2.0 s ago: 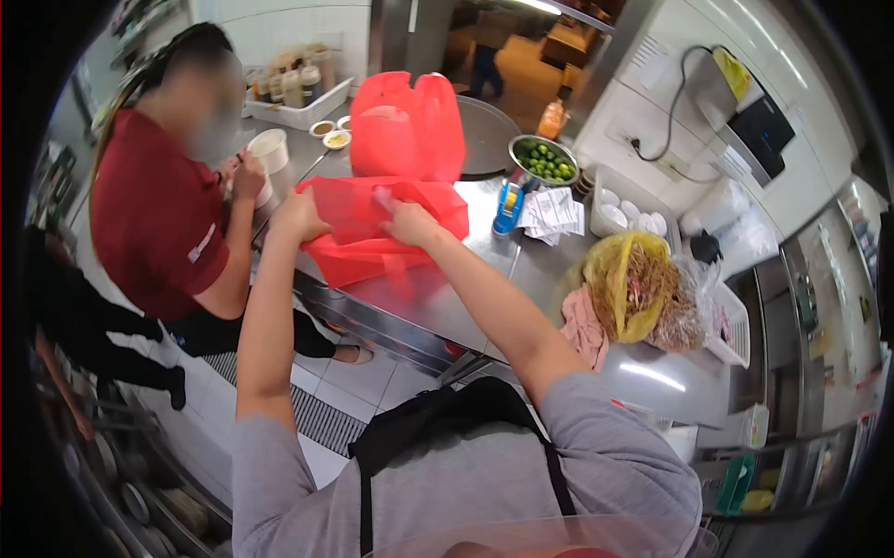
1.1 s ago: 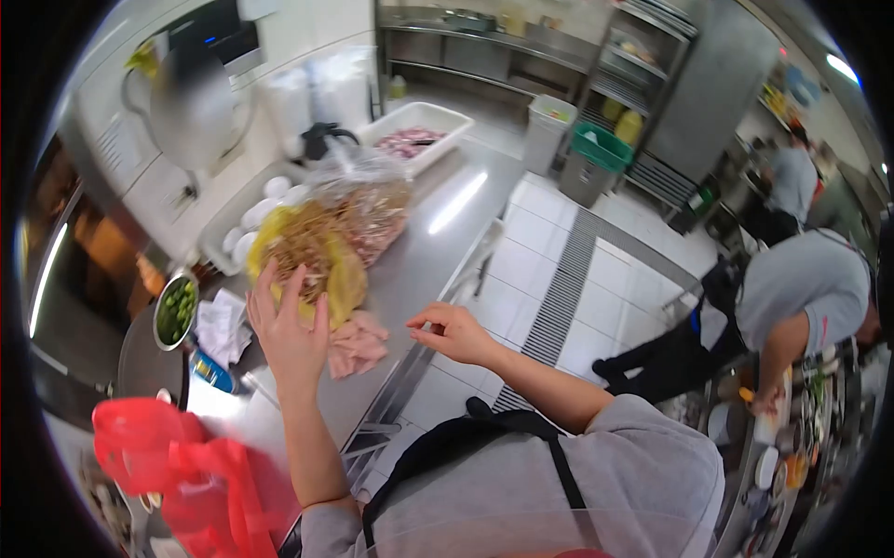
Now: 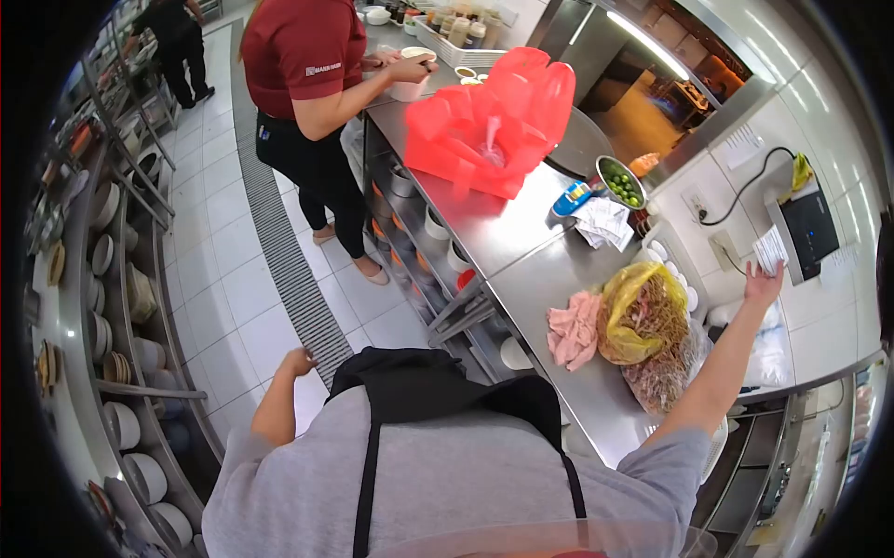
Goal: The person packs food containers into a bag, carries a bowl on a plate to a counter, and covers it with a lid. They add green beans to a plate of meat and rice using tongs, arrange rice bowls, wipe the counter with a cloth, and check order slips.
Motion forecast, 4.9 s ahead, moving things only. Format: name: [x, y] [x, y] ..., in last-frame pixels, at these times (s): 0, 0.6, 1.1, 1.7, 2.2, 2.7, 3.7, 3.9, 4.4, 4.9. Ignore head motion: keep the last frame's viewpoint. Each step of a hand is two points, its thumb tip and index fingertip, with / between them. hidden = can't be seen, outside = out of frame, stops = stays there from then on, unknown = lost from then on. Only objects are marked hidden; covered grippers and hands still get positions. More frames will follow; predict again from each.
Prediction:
red plastic takeaway bag: [468, 144] [468, 144] [468, 144] [468, 144] [474, 143] [473, 163] [464, 149] stops
printed order slip: [770, 250] [787, 234] [576, 19] [445, 104] [464, 123] [488, 148] hidden hidden hidden hidden
round white lidded food container: [436, 61] [436, 61] [436, 61] [436, 61] [458, 54] [452, 127] [466, 137] stops
left hand: [315, 359]/[310, 351] [302, 305]/[299, 302] [326, 299]/[320, 298] [340, 212]/[335, 204] [426, 121]/[437, 102] [427, 126]/[430, 113] [360, 171]/[344, 138] [294, 263]/[263, 241] [280, 372]/[246, 354] [307, 437]/[279, 412]
right hand: [784, 260]/[775, 252] [806, 252]/[803, 245] [600, 25]/[605, 17] [440, 67]/[452, 57] [461, 47]/[463, 34] [454, 134]/[447, 113] [433, 108]/[420, 102] [371, 141]/[357, 141] [355, 240]/[339, 237] [417, 354]/[402, 345]

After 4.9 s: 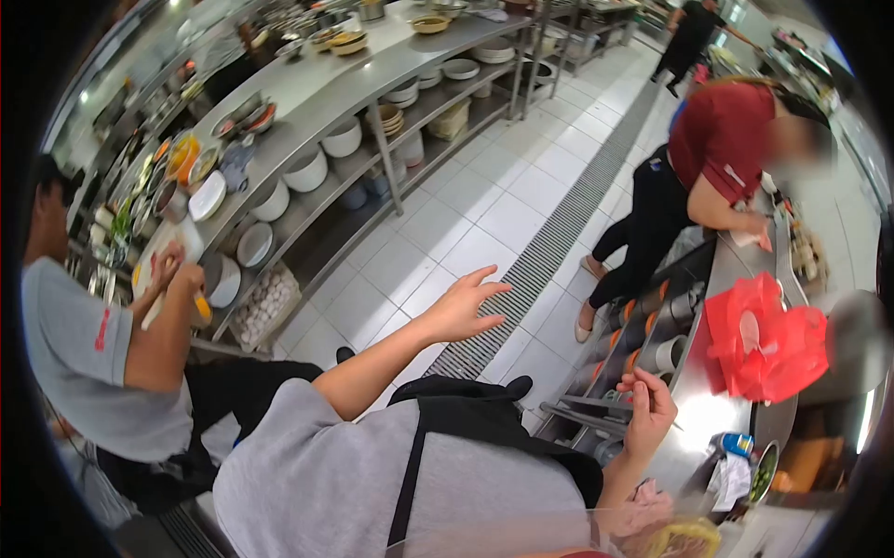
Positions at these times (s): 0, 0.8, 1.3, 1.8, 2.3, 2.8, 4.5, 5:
round white plate: hidden hidden hidden hidden hidden [311, 241] [337, 111] [323, 91]
left hand: [500, 320]/[511, 287] [533, 244]/[531, 237] [343, 235]/[345, 242] [272, 235]/[272, 233] [278, 256]/[278, 259] [313, 244]/[309, 247] [330, 113]/[327, 121] [313, 105]/[309, 107]
right hand: [639, 380]/[638, 366] [671, 289]/[664, 284] [523, 206]/[520, 206] [423, 70]/[422, 70] [403, 49]/[403, 49] [435, 31]/[434, 31] [434, 51]/[433, 56] [446, 11]/[443, 21]

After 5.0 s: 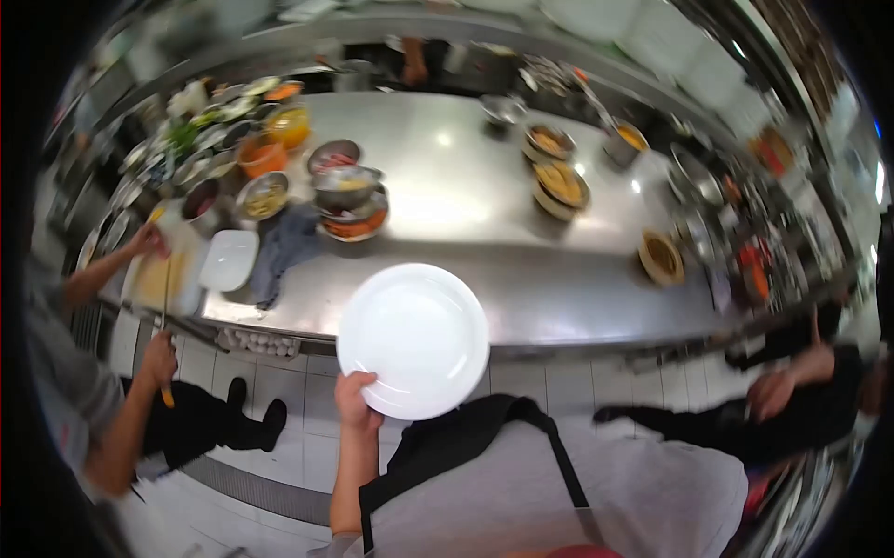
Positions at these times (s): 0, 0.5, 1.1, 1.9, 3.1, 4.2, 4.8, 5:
round white plate: [413, 340] [399, 297] [448, 272] [509, 209] [545, 241] [560, 296] [659, 280] [688, 281]
left hand: [367, 372]/[374, 345] [373, 342]/[362, 315] [420, 312]/[411, 287] [354, 179]/[358, 190] [518, 258]/[505, 238] [531, 316]/[518, 292] [644, 286]/[633, 264] [684, 290]/[674, 274]
right hand: [665, 467]/[648, 456] [463, 246]/[460, 256] [492, 223]/[476, 239] [556, 196]/[534, 195] [642, 223]/[617, 221] [703, 274]/[696, 269] [800, 250]/[799, 249] [814, 200]/[814, 201]

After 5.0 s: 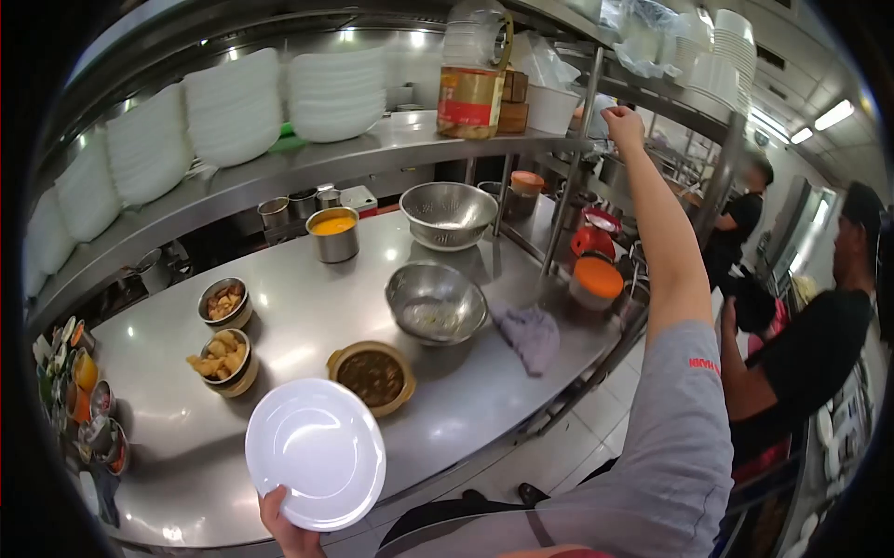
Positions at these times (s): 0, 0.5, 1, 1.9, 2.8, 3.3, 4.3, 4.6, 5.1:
round white plate: [316, 453] [400, 409] [413, 399] [407, 397] [413, 403] [415, 379] [303, 457] [307, 451] [319, 458]
white paper napkin: hidden hidden hidden hidden [561, 62] [391, 391] [300, 457] [305, 452] hidden
white tub with plastic-wrapped napkins: [550, 98] [550, 98] [573, 107] [554, 103] [554, 103] hidden hidden hidden hidden
tan clay bowl of stew: [372, 378] [372, 378] [372, 378] [372, 378] [372, 378] [372, 379] [372, 380] [329, 405] [312, 442]
left hand: [277, 486]/[278, 457] [378, 452]/[365, 435] [397, 440]/[375, 422] [391, 436]/[372, 418] [400, 441]/[370, 424] [396, 401]/[373, 396] [297, 475]/[274, 459] [302, 466]/[281, 449] [273, 458]/[283, 449]
right hand: [602, 106]/[606, 109] [568, 59]/[576, 63] [580, 42]/[579, 46] [580, 82]/[576, 84] [588, 46]/[585, 43] [445, 398]/[432, 387] [397, 389]/[393, 388] [359, 412]/[356, 411] [340, 440]/[340, 438]

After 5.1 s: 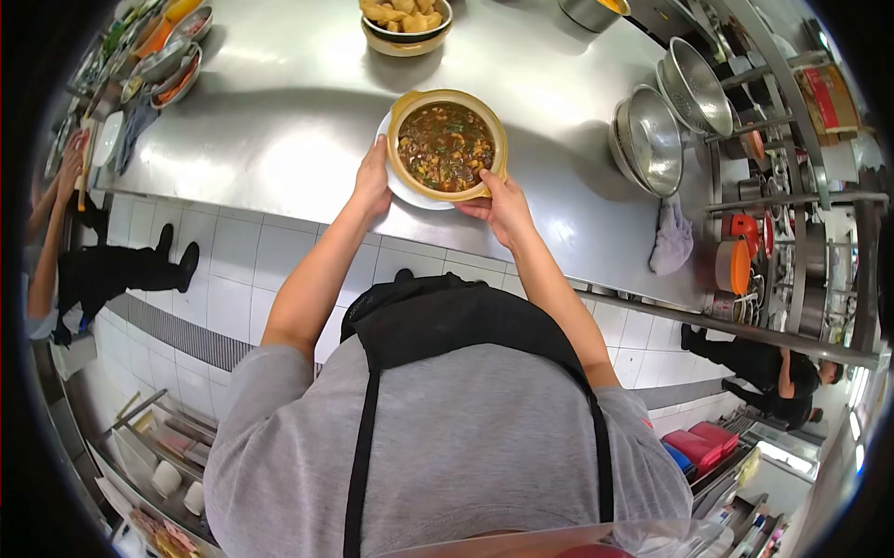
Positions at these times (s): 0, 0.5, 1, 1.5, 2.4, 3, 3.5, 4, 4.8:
round white plate: [433, 165] [510, 220] [650, 365] [651, 480] [593, 554] outside stops
tan clay bowl of stew: [446, 145] [537, 207] [666, 371] [653, 488] outside outside stops
left hand: [381, 133]/[398, 130] [502, 173]/[513, 170] [677, 343]/[672, 343] [674, 469]/[669, 472] [613, 549]/[612, 548] outside stops
right hand: [487, 167]/[480, 163] [596, 253]/[595, 235] [680, 423]/[683, 413] [652, 517]/[649, 513] outside outside outside outside outside

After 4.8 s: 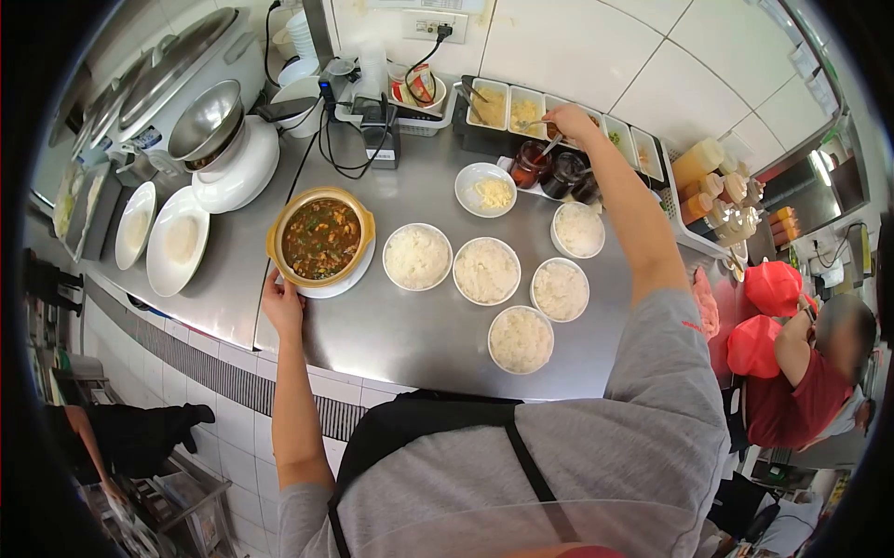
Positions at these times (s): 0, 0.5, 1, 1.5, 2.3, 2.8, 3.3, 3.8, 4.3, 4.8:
round white plate: [326, 265] [329, 263] [321, 270] [324, 266] [325, 268] [320, 347] [341, 413] [616, 415] [652, 321] [661, 333]
tan clay bowl of stew: [321, 239] [321, 239] [321, 239] [321, 239] [321, 239] [298, 315] [335, 380] [639, 385] [659, 297] [674, 315]
small metal spoon: [535, 123] [459, 142] [332, 189] [484, 175] hidden hidden hidden hidden hidden hidden
left hand: [289, 268]/[281, 264] [287, 269]/[280, 265] [284, 274]/[277, 268] [290, 271]/[279, 265] [293, 274]/[280, 265] [278, 337]/[271, 317] [298, 393]/[292, 360] [582, 394]/[585, 353] [623, 310]/[616, 287] [615, 324]/[610, 319]
right hand: [547, 119]/[540, 117] [572, 109]/[559, 104] [359, 185]/[345, 181] [472, 122]/[457, 114] [474, 149]/[473, 146] [339, 296]/[354, 280] [401, 389]/[396, 369] [685, 387]/[669, 376] [693, 289]/[675, 287] [662, 463]/[656, 460]

